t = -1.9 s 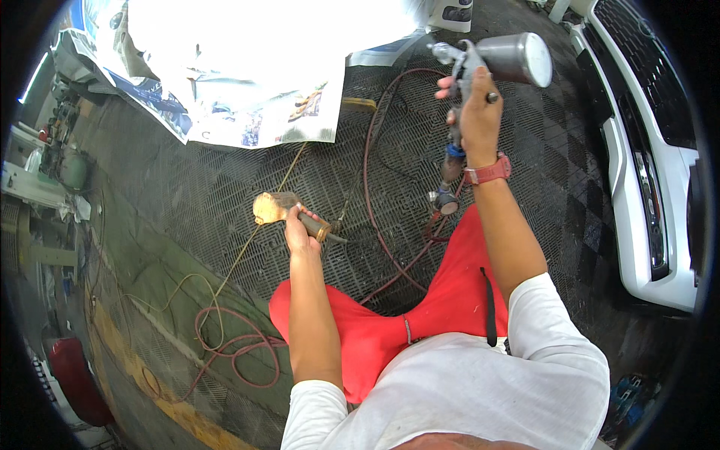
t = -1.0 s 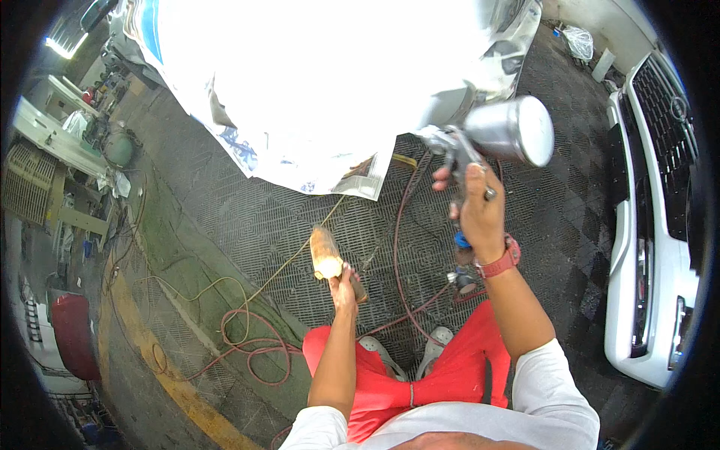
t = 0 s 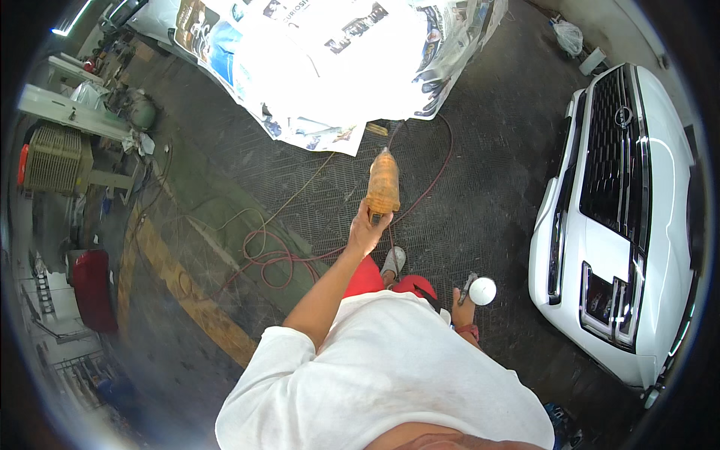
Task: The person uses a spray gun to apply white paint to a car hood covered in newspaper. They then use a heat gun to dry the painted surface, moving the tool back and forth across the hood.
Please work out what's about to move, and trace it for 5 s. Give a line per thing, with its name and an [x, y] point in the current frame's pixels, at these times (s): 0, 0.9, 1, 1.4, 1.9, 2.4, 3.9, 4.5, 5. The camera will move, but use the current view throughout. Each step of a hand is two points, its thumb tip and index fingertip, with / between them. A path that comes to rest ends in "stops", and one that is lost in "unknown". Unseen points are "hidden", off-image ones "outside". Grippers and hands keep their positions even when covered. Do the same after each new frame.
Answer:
silver paint spray gun with white-lidded cup: [475, 291] [484, 264] [484, 263] [487, 258] [516, 236] [517, 217] [530, 216] [529, 213] [487, 198]
worn yellow heat gun: [384, 187] [241, 165] [253, 157] [360, 135] [396, 131] [252, 151] [405, 166] [307, 185] [343, 184]
left hand: [391, 215]/[376, 198] [265, 168]/[262, 169] [279, 166]/[273, 163] [376, 155]/[364, 147] [407, 150]/[388, 144] [282, 158]/[283, 162] [410, 184]/[394, 178] [325, 194]/[311, 198] [347, 200]/[337, 194]
right hand: [455, 291]/[473, 279] [461, 265]/[473, 257] [460, 265]/[474, 257] [467, 263]/[481, 251] [497, 242]/[505, 233] [504, 223]/[510, 214] [512, 223]/[518, 217] [507, 224]/[519, 212] [466, 216]/[477, 197]

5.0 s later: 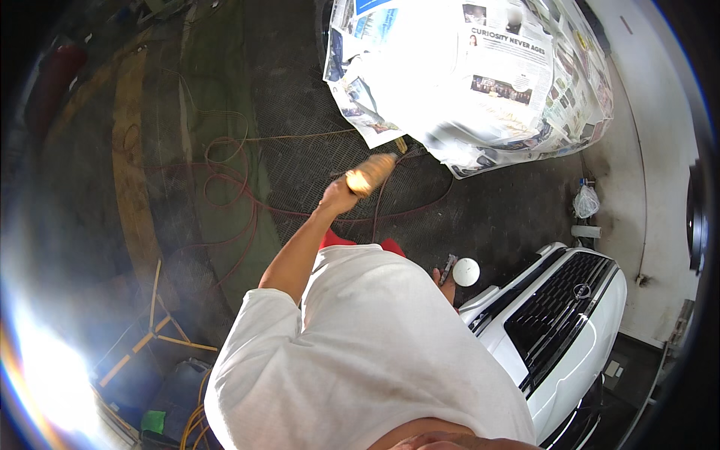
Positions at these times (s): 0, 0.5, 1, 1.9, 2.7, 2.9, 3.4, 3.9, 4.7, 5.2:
silver paint spray gun with white-lidded cup: [459, 271] [443, 275] [446, 276] [443, 272] [439, 280] [439, 279] [438, 292] [448, 297] [464, 296] [463, 301]
worn yellow heat gun: [370, 175] [342, 130] [402, 160] [392, 85] [330, 124] [347, 151] [317, 129] [406, 213] [383, 182] [420, 179]
left hand: [363, 191]/[356, 178] [343, 152]/[337, 142] [377, 172]/[373, 161] [373, 112]/[375, 94] [338, 142]/[324, 130] [346, 166]/[338, 157] [328, 146]/[312, 140] [396, 225]/[393, 209] [395, 203]/[386, 197] [425, 205]/[413, 193]
right hand: [435, 272]/[451, 264] [420, 275]/[437, 269] [420, 272]/[434, 270] [417, 270]/[433, 267] [414, 277]/[429, 275] [414, 277]/[429, 276] [414, 286]/[432, 282] [426, 294]/[440, 290] [448, 296]/[459, 291] [448, 300]/[456, 295]

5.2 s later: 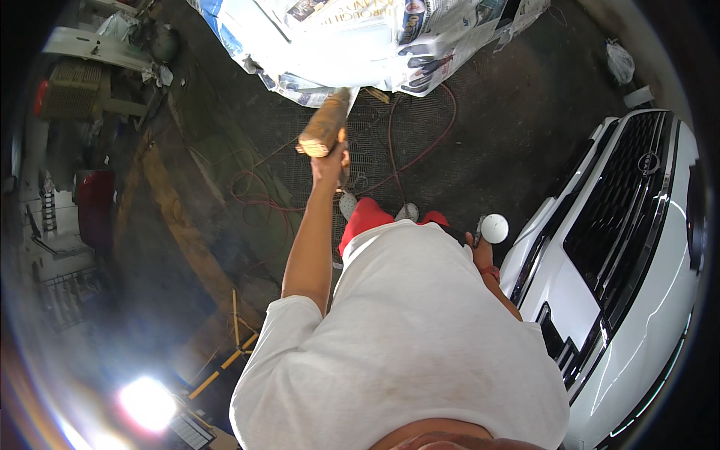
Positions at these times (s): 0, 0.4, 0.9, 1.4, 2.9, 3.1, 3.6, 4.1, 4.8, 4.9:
silver paint spray gun with white-lidded cup: [487, 229] [491, 237] [487, 226] [482, 229] [471, 235] [461, 224] [431, 212] [432, 215] [441, 214] [441, 213]
worn yellow heat gun: [326, 125] [259, 132] [359, 95] [275, 97] [247, 106] [210, 105] [198, 67] [271, 124] [258, 127] [259, 128]
left hand: [344, 144]/[334, 140] [285, 135]/[286, 141] [369, 121]/[361, 117] [296, 113]/[294, 112] [269, 119]/[264, 117] [235, 107]/[234, 109] [215, 82]/[207, 76] [270, 139]/[260, 131] [273, 126]/[273, 132] [275, 126]/[276, 132]
right hand: [465, 234]/[478, 225] [470, 240]/[483, 233] [466, 229]/[479, 221] [462, 234]/[476, 224] [448, 237]/[463, 231] [435, 227]/[453, 218] [411, 224]/[426, 210] [406, 223]/[422, 216] [411, 225]/[429, 210] [412, 225]/[430, 210]

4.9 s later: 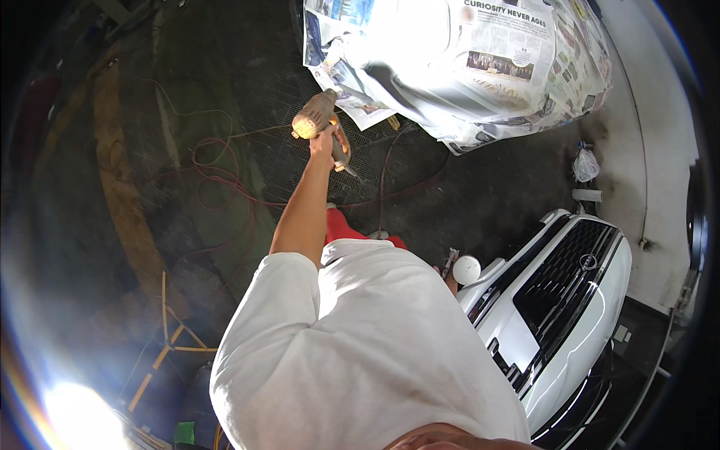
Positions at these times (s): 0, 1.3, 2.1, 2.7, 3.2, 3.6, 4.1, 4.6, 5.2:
worn yellow heat gun: [316, 117] [341, 129] [339, 128] [408, 154] [392, 139] [345, 100] [424, 128] [343, 50] [482, 153]
left hand: [337, 126]/[335, 132] [353, 146]/[334, 140] [349, 147]/[332, 135] [406, 177]/[397, 164] [395, 164]/[381, 150] [367, 124]/[352, 119] [424, 154]/[413, 133] [371, 75]/[365, 75] [468, 173]/[463, 153]

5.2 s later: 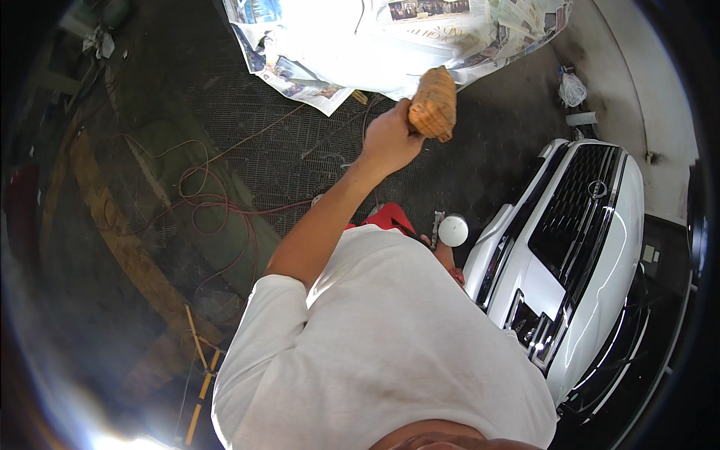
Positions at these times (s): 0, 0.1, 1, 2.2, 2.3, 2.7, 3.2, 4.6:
silver paint spray gun with white-lidded cup: [446, 231] [447, 231] [474, 206] [503, 201] [504, 201] [501, 198] [497, 191] [432, 193]
worn yellow heat gun: [433, 105] [452, 109] [387, 116] [379, 141] [359, 143] [388, 143] [372, 124] [263, 95]
left hand: [424, 131]/[413, 111] [441, 135]/[431, 112] [405, 135]/[383, 122] [396, 154]/[380, 152] [383, 152]/[370, 154] [394, 159]/[383, 150] [396, 138]/[367, 131] [292, 103]/[285, 101]
right hand: [423, 236]/[435, 230] [424, 235]/[436, 230] [457, 216]/[464, 205] [485, 209]/[494, 191] [485, 210]/[494, 191] [482, 208]/[492, 188] [479, 204]/[485, 185] [421, 207]/[435, 188]

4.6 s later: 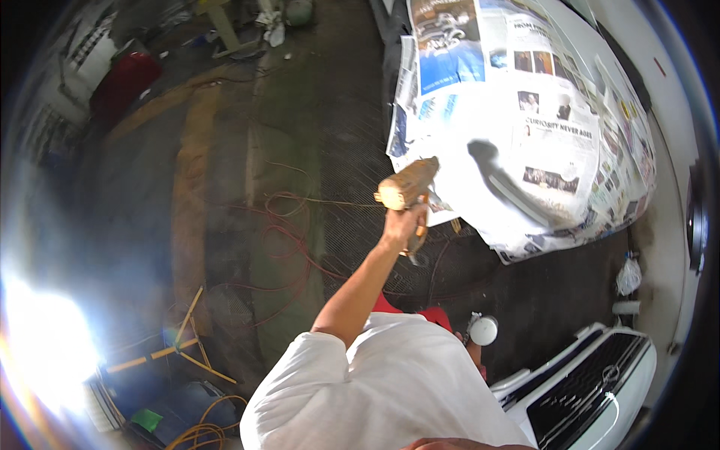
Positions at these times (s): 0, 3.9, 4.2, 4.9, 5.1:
worn yellow heat gun: [407, 187] [434, 238] [427, 221] [460, 200] [420, 165]
left hand: [425, 207]/[419, 201] [432, 256]/[422, 242] [426, 242]/[419, 229] [460, 229]/[460, 218] [434, 191]/[430, 181]

